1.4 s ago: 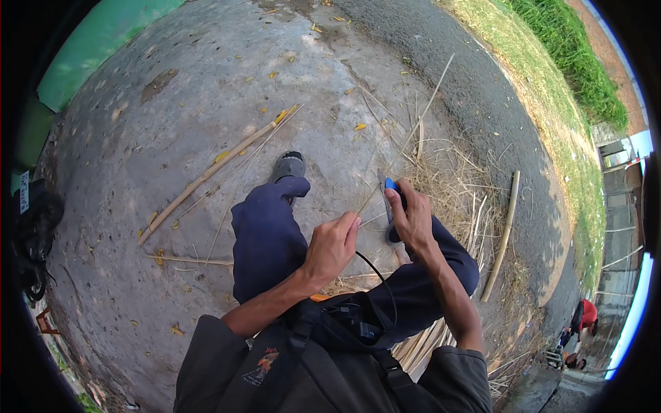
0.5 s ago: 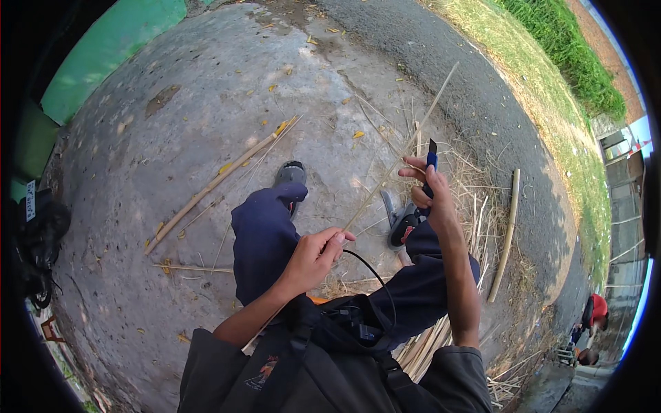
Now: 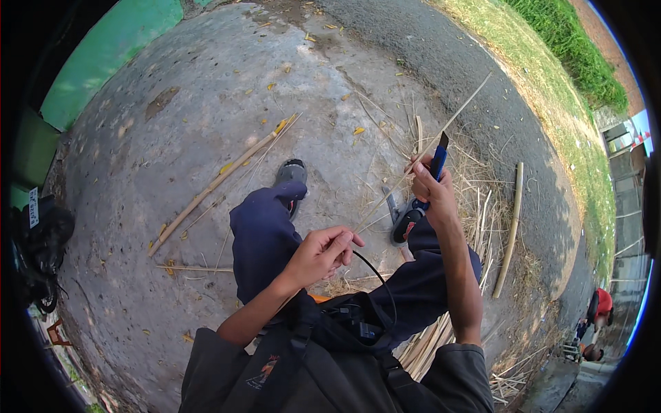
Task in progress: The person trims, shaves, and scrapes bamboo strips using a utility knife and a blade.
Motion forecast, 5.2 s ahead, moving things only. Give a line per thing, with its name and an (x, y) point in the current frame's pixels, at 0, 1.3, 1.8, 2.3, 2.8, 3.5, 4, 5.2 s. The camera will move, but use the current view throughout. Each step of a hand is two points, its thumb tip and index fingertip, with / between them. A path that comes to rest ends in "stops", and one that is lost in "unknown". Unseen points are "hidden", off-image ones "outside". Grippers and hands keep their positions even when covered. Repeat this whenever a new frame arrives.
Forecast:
thin bamboo strip: (380, 202) (383, 176) (388, 181) (385, 217) (393, 210) (354, 210) (308, 212) (318, 161)
blue utility knife: (438, 165) (376, 213) (414, 167) (470, 137) (483, 126) (455, 134) (479, 166) (420, 233)
left hand: (353, 238)/(360, 245) (353, 225)/(355, 235) (351, 233)/(353, 244) (322, 282)/(325, 294) (316, 289)/(318, 300) (298, 278)/(301, 288) (275, 256)/(278, 268) (292, 184)/(295, 192)
right hand: (418, 165)/(412, 163) (366, 219)/(383, 215) (399, 172)/(412, 180) (466, 138)/(466, 148) (472, 129)/(474, 130) (451, 116)/(446, 133) (477, 147)/(461, 153) (413, 243)/(418, 238)

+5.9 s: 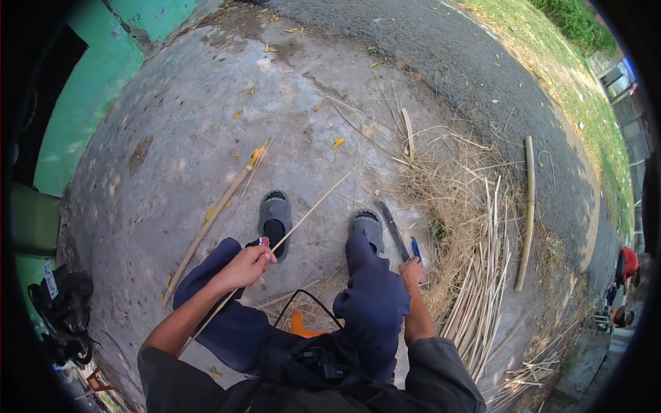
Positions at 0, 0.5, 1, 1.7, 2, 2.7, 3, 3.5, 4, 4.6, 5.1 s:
thin bamboo strip: (274, 250) (268, 240) (261, 249) (266, 244) (265, 245) (274, 247) (276, 264) (271, 265) (275, 268) (282, 268) (288, 261)
long steel machete: (396, 235) (390, 230) (355, 215) (350, 190) (355, 195) (355, 195) (353, 194) (349, 200) (351, 194) stops
left hand: (268, 255)/(273, 263) (277, 235)/(282, 241) (280, 235)/(285, 239) (276, 239)/(280, 245) (277, 239)/(280, 246) (336, 196)/(318, 179) (330, 209)/(325, 204) (318, 217)/(317, 217) (319, 216)/(319, 219) (326, 223)/(323, 222) (326, 216)/(325, 219)
right hand: (402, 266)/(417, 259) (395, 268)/(402, 263) (371, 248)/(373, 258) (360, 215)/(364, 228) (363, 217)/(367, 230) (364, 215)/(362, 231) (364, 215)/(363, 229) (355, 224)/(362, 238) (360, 215)/(365, 229) stops

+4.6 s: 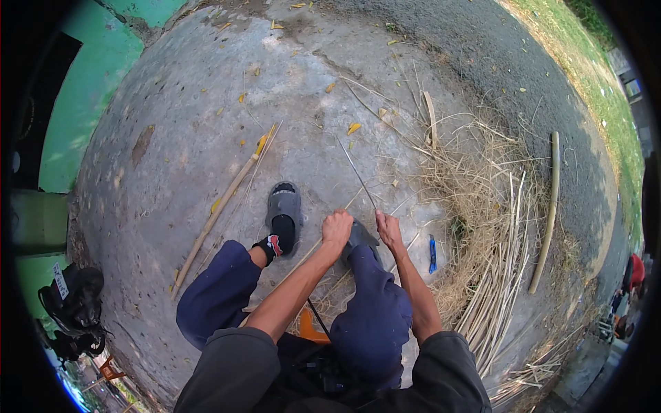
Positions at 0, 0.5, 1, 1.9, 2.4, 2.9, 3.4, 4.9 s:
thin bamboo strip: (293, 268) (300, 261) (281, 266) (274, 266) (280, 272) (279, 269) (287, 260) (225, 182)
left hand: (342, 220)/(339, 218) (342, 214)/(341, 216) (336, 212)/(335, 214) (338, 208)/(338, 211) (342, 209)/(342, 211) (341, 210)/(340, 211) (338, 208)/(338, 210) (339, 179)/(338, 181)

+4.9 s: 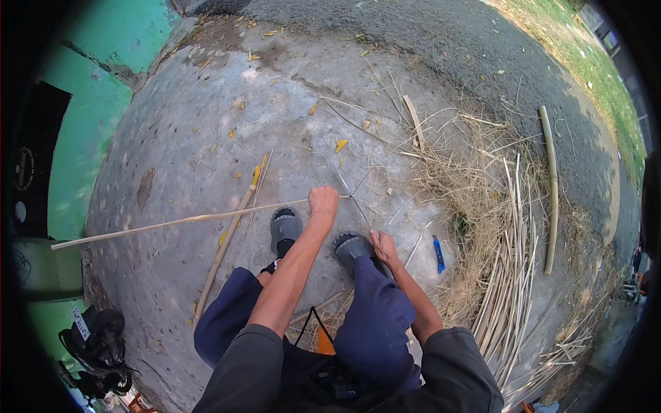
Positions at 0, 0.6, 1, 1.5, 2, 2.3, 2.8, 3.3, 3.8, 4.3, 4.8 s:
thin bamboo strip: (222, 215) (223, 239) (223, 252) (230, 259) (242, 270) (258, 279) (252, 277) (254, 281) (240, 254) (254, 277) (282, 298)
long steel machete: (362, 213) (360, 211) (360, 207) (370, 213) (373, 222) (371, 225) (373, 219) (381, 226) (390, 229) (370, 223) (370, 214)
left hand: (328, 196)/(328, 197) (331, 202)/(331, 204) (333, 207)/(334, 209) (341, 209)/(342, 211) (344, 212)/(345, 214) (347, 212)/(347, 214) (346, 213)/(347, 215) (343, 215)/(344, 217) (338, 217)/(338, 217) (344, 225)/(343, 227) (346, 235)/(345, 238)
right hand: (370, 228)/(376, 237) (372, 231)/(379, 236) (371, 231)/(377, 239) (384, 232)/(382, 250) (383, 245)/(389, 251) (381, 246)/(385, 255) (385, 244)/(387, 252) (392, 253)/(394, 263) (397, 254)/(396, 266) (381, 244)/(381, 256) (377, 237)/(378, 247)

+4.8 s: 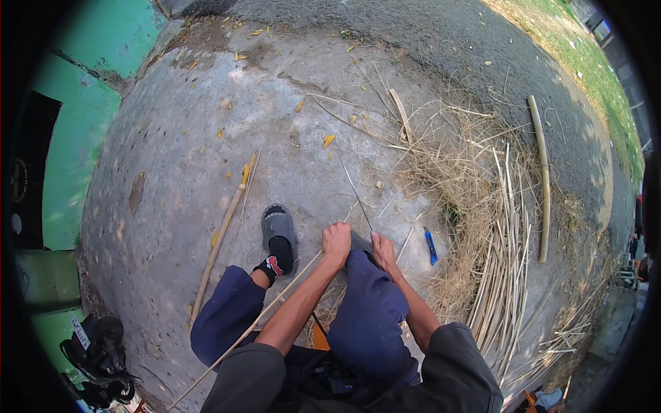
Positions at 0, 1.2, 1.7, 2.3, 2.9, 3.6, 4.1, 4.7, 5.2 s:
thin bamboo strip: (279, 296) (338, 252) (340, 252) (338, 259) (335, 254) (336, 256) (338, 255) (335, 249) (349, 261)
long steel machete: (364, 211) (357, 208) (357, 203) (350, 212) (369, 228) (357, 214) (353, 204) (343, 211) (373, 200)
left hand: (340, 232)/(340, 234) (353, 241)/(346, 241) (352, 237)/(350, 242) (348, 247)/(346, 250) (346, 240)/(343, 243) (347, 244)/(345, 245) (350, 241)/(346, 245) (349, 236)/(347, 246) (355, 246)/(352, 252)
right hand: (372, 232)/(373, 242) (370, 224)/(378, 231) (368, 223)/(377, 227) (359, 234)/(367, 238) (381, 244)/(388, 249) (371, 232)/(378, 238) (365, 223)/(374, 228) (360, 227)/(369, 230) (376, 222)/(382, 229)

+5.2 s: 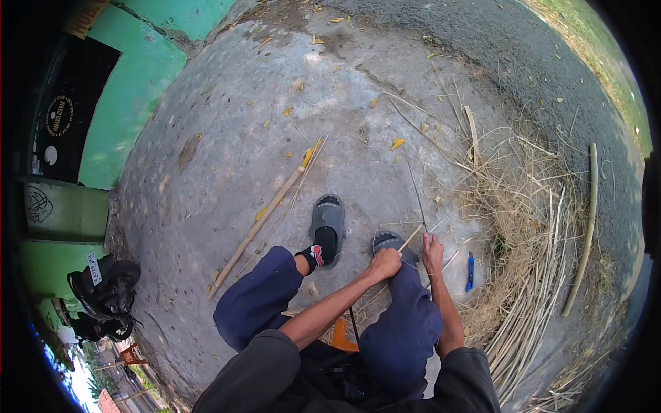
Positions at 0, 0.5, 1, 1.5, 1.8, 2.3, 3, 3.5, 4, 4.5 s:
thin bamboo strip: (384, 265) (374, 249) (372, 253) (372, 252) (372, 250) (369, 245) (289, 281) (291, 272) (284, 276) (289, 280)
long steel machete: (421, 210) (435, 217) (404, 212) (405, 207) (398, 208) (395, 210) (396, 207) (404, 207) stops
left hand: (395, 251)/(389, 256) (387, 242)/(383, 239) (383, 244)/(381, 242) (382, 246)/(380, 243) (385, 245)/(382, 242) (386, 240)/(381, 235) (383, 226)/(383, 223) (388, 224)/(387, 221) stops
right hand: (419, 232)/(423, 240) (430, 242)/(427, 253) (415, 236)/(421, 243) (413, 233)/(418, 239) (409, 231)/(415, 236) (405, 232)/(410, 238) (404, 230)/(409, 236) (407, 229)/(413, 235) (408, 238)/(412, 242) (408, 230)/(410, 236)

